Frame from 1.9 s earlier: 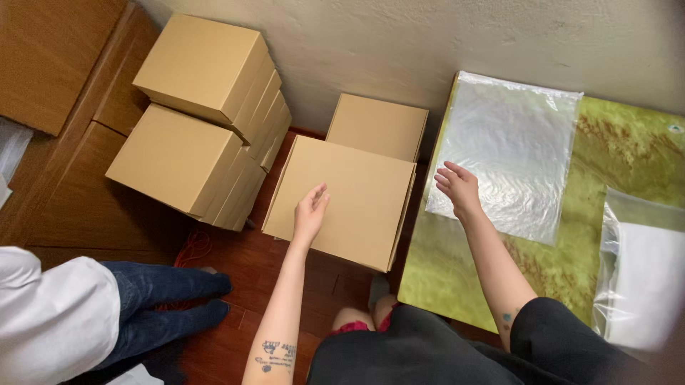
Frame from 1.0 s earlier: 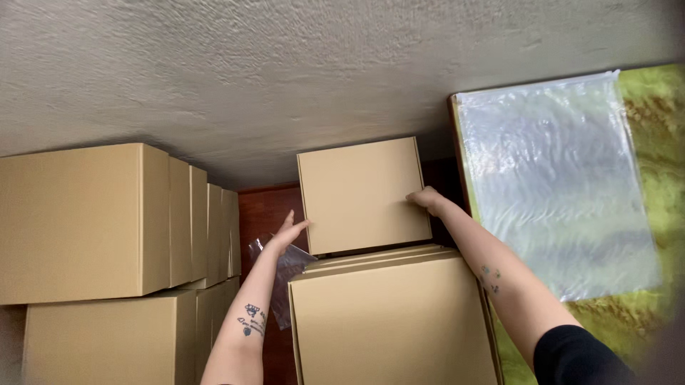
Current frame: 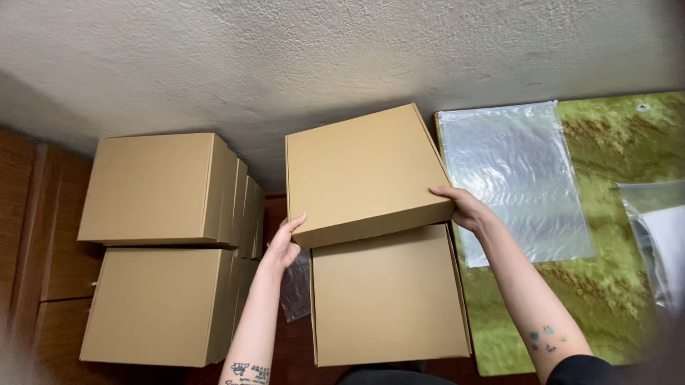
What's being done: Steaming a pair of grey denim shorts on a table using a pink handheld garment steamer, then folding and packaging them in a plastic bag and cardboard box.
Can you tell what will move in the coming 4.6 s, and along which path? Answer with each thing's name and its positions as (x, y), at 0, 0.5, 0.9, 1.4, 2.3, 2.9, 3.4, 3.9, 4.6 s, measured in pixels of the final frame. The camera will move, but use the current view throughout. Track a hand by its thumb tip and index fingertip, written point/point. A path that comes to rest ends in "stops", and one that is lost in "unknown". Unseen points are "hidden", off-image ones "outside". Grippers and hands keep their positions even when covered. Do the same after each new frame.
brown cardboard box: (366, 174) (516, 229) (661, 267) outside outside outside outside (645, 236) outside
white garment in plastic bag: (659, 248) (659, 248) (659, 248) (659, 248) (659, 248) (659, 248) (659, 248) outside outside
left hand: (307, 209)/(296, 210) (436, 299)/(422, 279) (563, 318)/(546, 296) (658, 269)/(618, 249) outside outside outside (614, 293)/(586, 299) (633, 220)/(614, 216)
right hand: (427, 186)/(433, 182) (636, 330)/(625, 301) outside outside outside outside outside outside outside

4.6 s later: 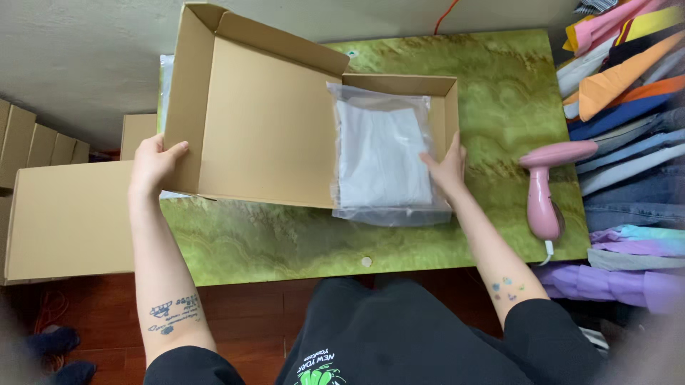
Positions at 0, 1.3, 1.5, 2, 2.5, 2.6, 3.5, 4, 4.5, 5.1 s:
brown cardboard box: (348, 139) (388, 158) (378, 150) (370, 146) (375, 154) (383, 170) (370, 159) (369, 157) (376, 123) (369, 166)
white garment in plastic bag: (385, 156) (398, 177) (398, 177) (398, 177) (398, 177) (398, 177) hidden hidden hidden hidden
left hand: (194, 146)/(188, 144) (358, 129)/(379, 116) (328, 89)/(373, 68) (262, 128)/(237, 123) (307, 134)/(288, 119) (292, 130)/(294, 124) (325, 227)/(307, 212) (323, 230)/(306, 210) (282, 134)/(280, 130) (304, 207)/(308, 214)
right hand: (419, 156)/(458, 133) (463, 190)/(464, 181) (459, 192)/(452, 173) (439, 153)/(451, 145) (454, 99)/(440, 94) (451, 125)/(444, 118) (435, 209)/(440, 196) (430, 219)/(442, 196) (475, 120)/(470, 125) (440, 188)/(432, 197)

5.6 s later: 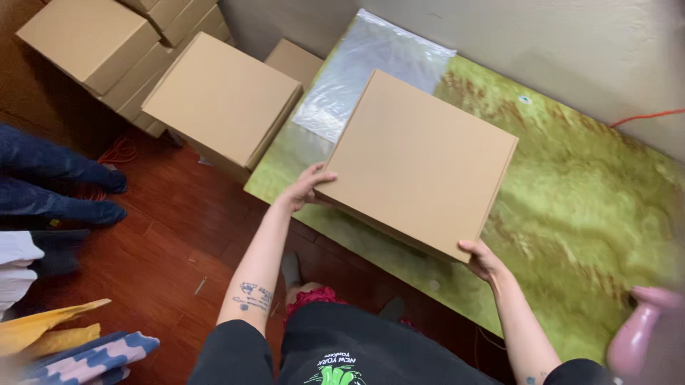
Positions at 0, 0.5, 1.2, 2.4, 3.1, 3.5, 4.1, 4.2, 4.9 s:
brown cardboard box: (417, 164) (183, 63) (100, 164) stops
grey denim shorts: hidden hidden hidden outside outside outside (83, 384) (95, 378) (109, 380)
left hand: (336, 174)/(327, 164) (150, 83)/(147, 85) (141, 123)/(134, 128) outside outside outside outside outside outside
right hand: (460, 241)/(457, 226) (240, 152)/(258, 148) (198, 129)/(224, 88) outside outside outside (70, 343)/(55, 354) (81, 340)/(66, 351) (87, 381)/(96, 376)

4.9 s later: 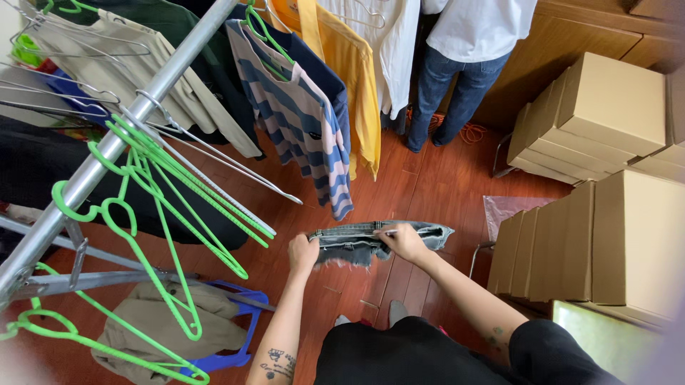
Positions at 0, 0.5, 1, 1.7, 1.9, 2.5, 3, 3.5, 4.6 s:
grey denim shorts: (369, 242) (361, 249) (365, 254) (350, 254) (342, 250) (332, 249) (339, 262) (350, 246) (355, 243)
wire hanger: (369, 232) (377, 217) (366, 206) (336, 209) (342, 207) (275, 107) (240, 99) (244, 109) (244, 109)
left hand: (317, 238)/(310, 241) (295, 249)/(298, 242) (357, 220)/(344, 200) (321, 218)/(328, 219) (322, 226)/(319, 219) (318, 238)/(316, 227) (321, 242)/(323, 230) (332, 226)/(335, 211) (300, 238)/(311, 218)
right hand: (376, 234)/(377, 236) (389, 215)/(387, 223) (371, 195)/(370, 205) (404, 217)/(401, 227) (396, 210)/(395, 217) (340, 136)/(333, 135) (301, 130)/(298, 128) (339, 238)/(334, 198) (413, 237)/(407, 227)

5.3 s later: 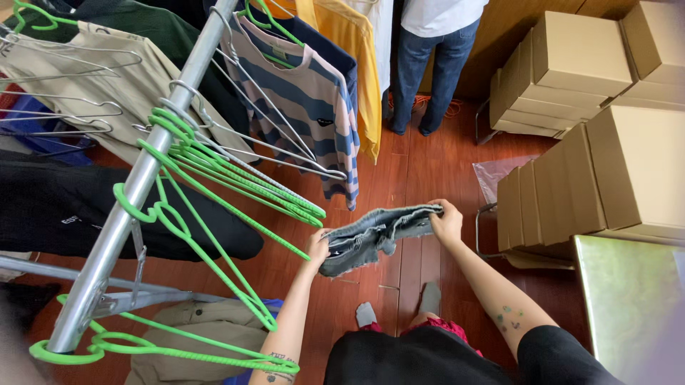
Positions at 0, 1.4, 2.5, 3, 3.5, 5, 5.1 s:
grey denim shorts: (377, 235) (488, 258) outside outside outside outside outside
left hand: (327, 239)/(334, 229) (416, 245)/(415, 233) outside outside outside outside outside
right hand: (434, 213)/(430, 204) (581, 227)/(534, 210) outside outside outside outside outside

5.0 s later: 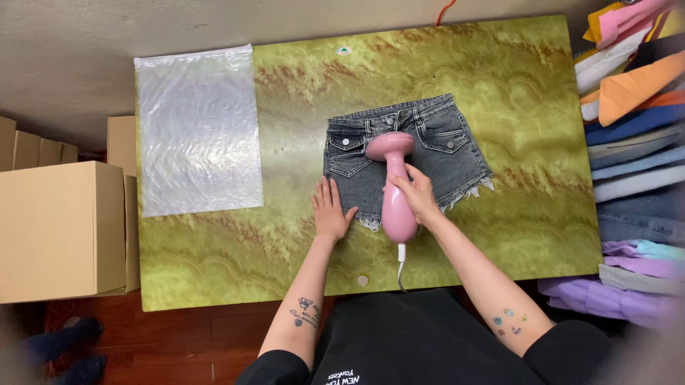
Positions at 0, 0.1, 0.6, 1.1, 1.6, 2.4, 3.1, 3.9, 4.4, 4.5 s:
pink handheld garment steamer: (397, 187) (398, 195) (377, 208) (365, 204) (356, 215) (374, 203) (392, 225) (370, 212) (412, 202) (416, 196)
left hand: (358, 209)/(332, 180) (358, 209)/(333, 180) (360, 210)/(333, 181) (318, 159)/(337, 160) (325, 145)/(338, 149) (338, 165)/(335, 148) (343, 173)/(351, 153) (320, 150)/(338, 149) (364, 197)/(344, 164) (361, 199)/(340, 166)
right hand: (388, 175)/(392, 162) (390, 182)/(394, 169) (366, 199)/(370, 181) (358, 189)/(364, 175) (350, 197)/(354, 186) (365, 189)/(369, 174) (382, 210)/(379, 200) (360, 201)/(356, 188) (398, 195)/(396, 180) (403, 188)/(402, 174)

